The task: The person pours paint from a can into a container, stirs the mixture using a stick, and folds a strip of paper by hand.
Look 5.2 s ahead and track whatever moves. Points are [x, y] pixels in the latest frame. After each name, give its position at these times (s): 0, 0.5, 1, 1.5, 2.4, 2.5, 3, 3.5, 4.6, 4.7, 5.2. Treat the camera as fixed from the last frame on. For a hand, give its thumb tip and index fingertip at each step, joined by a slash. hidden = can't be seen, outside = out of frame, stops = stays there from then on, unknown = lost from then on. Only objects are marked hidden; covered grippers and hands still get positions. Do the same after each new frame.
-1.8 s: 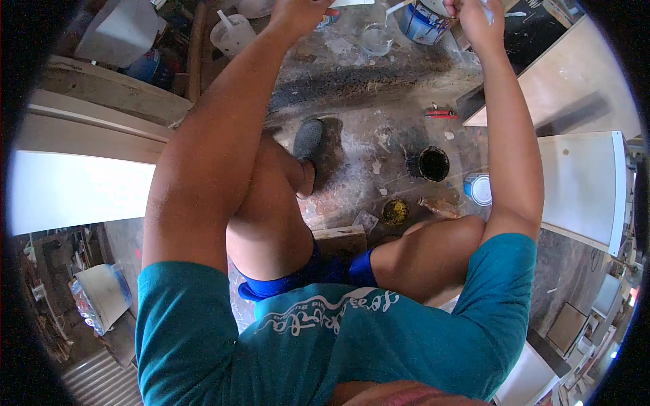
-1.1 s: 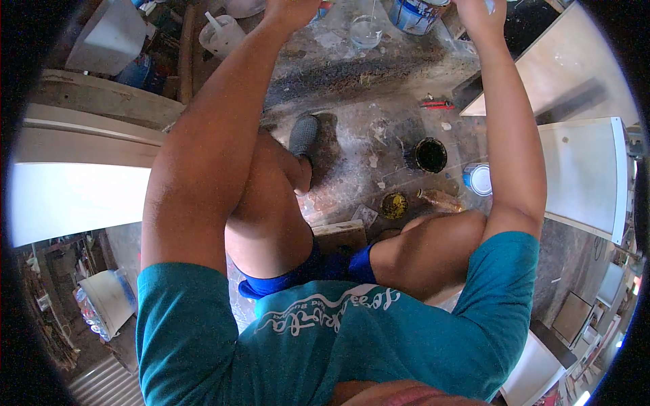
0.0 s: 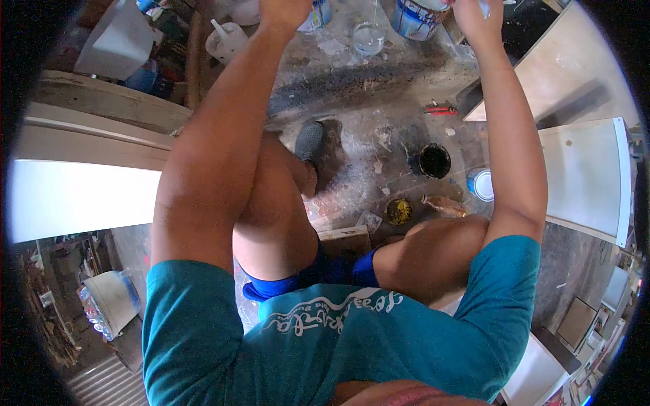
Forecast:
white paper strip: hidden outside outside outside outside outside outside outside outside outside [284, 32]
left hand: outside outside outside outside outside outside outside outside outside outside [270, 21]/[273, 12]
right hand: outside outside outside outside outside outside outside outside [440, 26]/[440, 29] [458, 38]/[456, 39] [530, 148]/[533, 153]

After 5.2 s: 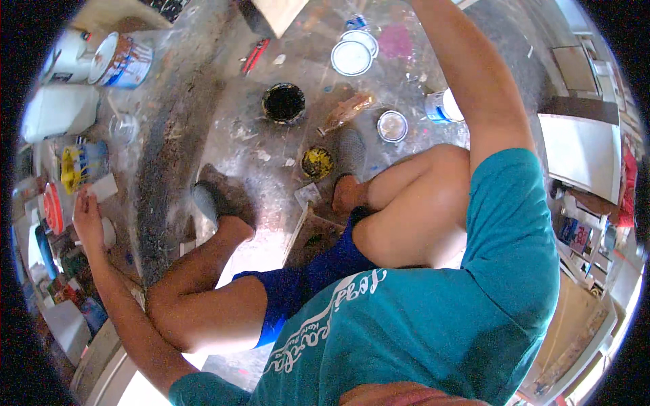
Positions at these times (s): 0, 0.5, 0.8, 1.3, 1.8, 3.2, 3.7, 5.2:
wooden stirring stick: hidden hidden hidden hidden hidden [139, 102] [93, 110] hidden
white paper strip: [103, 188] [116, 191] [108, 198] hidden hidden [117, 180] hidden hidden
blue and white can of white paint: [445, 106] [445, 106] [445, 106] [447, 107] [439, 112] outside outside [124, 82]
left hand: [90, 196]/[85, 187] [106, 196]/[102, 186] [101, 201]/[98, 191] [110, 185]/[105, 177] [109, 177]/[106, 174] [140, 113]/[133, 105] [103, 120]/[102, 122] [91, 137]/[93, 129]
right hand: outside [383, 58]/[384, 47] [417, 131]/[451, 117] [433, 111]/[457, 110] [425, 116]/[453, 113] unknown

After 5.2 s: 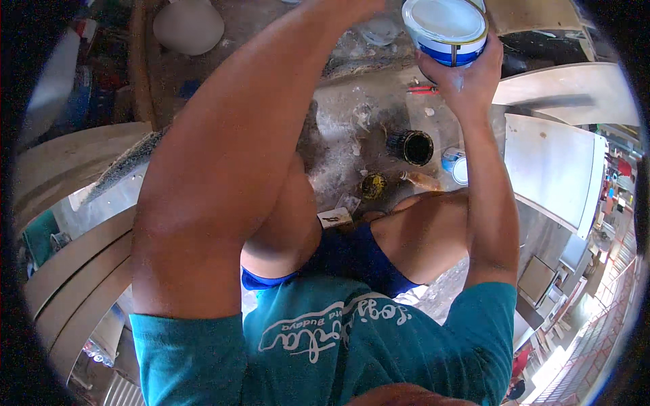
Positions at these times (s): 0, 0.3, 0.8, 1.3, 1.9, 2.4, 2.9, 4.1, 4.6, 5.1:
right hand: [421, 53]/[478, 22] [421, 52]/[478, 21] [421, 52]/[475, 20] [424, 52]/[479, 25] [427, 52]/[482, 25] [429, 54]/[487, 27] [428, 53]/[484, 24] [440, 61]/[485, 21] stops

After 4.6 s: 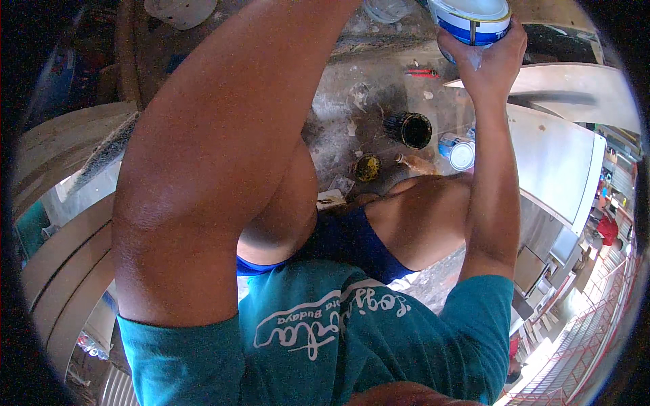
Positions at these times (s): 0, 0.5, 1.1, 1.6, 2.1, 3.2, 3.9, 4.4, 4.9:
blue and white can of white paint: [470, 16] [469, 16] [469, 17] [473, 22] outside [452, 4] [512, 24] [575, 158] [504, 223]
right hand: [450, 40]/[504, 9] [450, 40]/[502, 10] [450, 41]/[500, 10] [449, 30]/[511, 14] [407, 12]/[484, 2] [429, 8]/[478, 2] [480, 24]/[539, 45] [567, 163]/[580, 180] [495, 228]/[511, 245]

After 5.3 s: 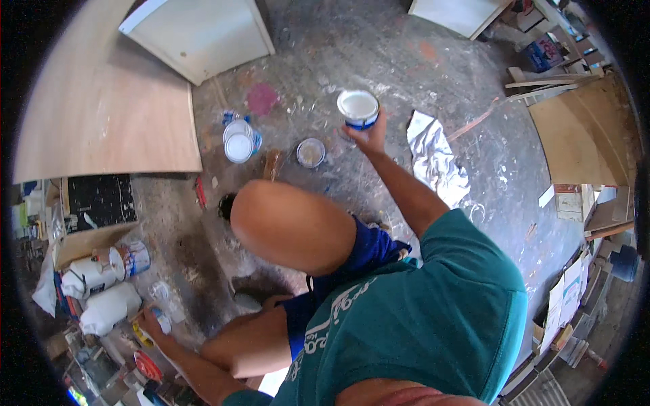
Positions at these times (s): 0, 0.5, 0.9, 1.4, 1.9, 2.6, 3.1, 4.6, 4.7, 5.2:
wooden stirring stick: [141, 313] [146, 308] [144, 302] [141, 294] [138, 283] [134, 271] hidden [130, 252] [137, 252] [133, 259]
blue and white can of white paint: [359, 111] [374, 129] [378, 144] [387, 137] [387, 137] [387, 137] hidden hidden hidden hidden
clear plastic cup: [159, 291] [159, 291] [159, 291] [159, 291] [159, 291] [166, 271] [161, 269] [164, 256] stops
left hand: [147, 307]/[145, 309] [149, 301]/[148, 304] [148, 298]/[149, 302] [155, 293]/[154, 294] [149, 286]/[149, 288] [181, 272]/[155, 277] [174, 270]/[150, 269] [179, 257]/[154, 255] stops
right hand: [343, 128]/[370, 101] [363, 139]/[389, 123] [370, 159]/[402, 147] [279, 130]/[278, 132] [145, 293]/[139, 280] [137, 279]/[138, 267] [134, 283]/[135, 273] [126, 263]/[138, 258] [134, 263]/[145, 256] [130, 267]/[145, 261]

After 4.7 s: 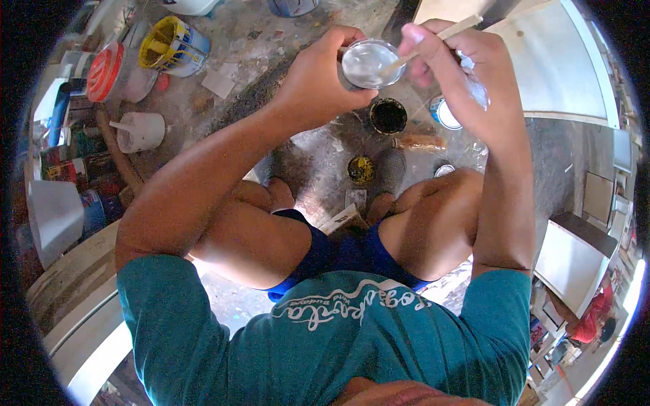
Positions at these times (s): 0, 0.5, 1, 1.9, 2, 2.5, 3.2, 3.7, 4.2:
wooden stirring stick: [429, 46] [424, 40] [435, 28] [420, 42] [424, 41] [430, 40] [390, 4] [388, 5] [406, 6]
clear plastic cup: [371, 65] [373, 63] [380, 62] [379, 63] [379, 62] [380, 62] [338, 60] [340, 66] [355, 63]
left hand: [372, 91]/[358, 41] [371, 90]/[358, 38] [384, 92]/[363, 35] [379, 92]/[363, 38] [380, 94]/[364, 38] [378, 90]/[365, 40] [339, 80]/[334, 32] [342, 84]/[338, 37] [355, 87]/[345, 40]
right hand: [408, 36]/[405, 52] [406, 26]/[414, 61] [428, 13]/[421, 32] [414, 25]/[416, 49] [425, 8]/[420, 32] [425, 32]/[426, 41] [383, 15]/[401, 37] [371, 18]/[392, 38] [381, 25]/[395, 21]

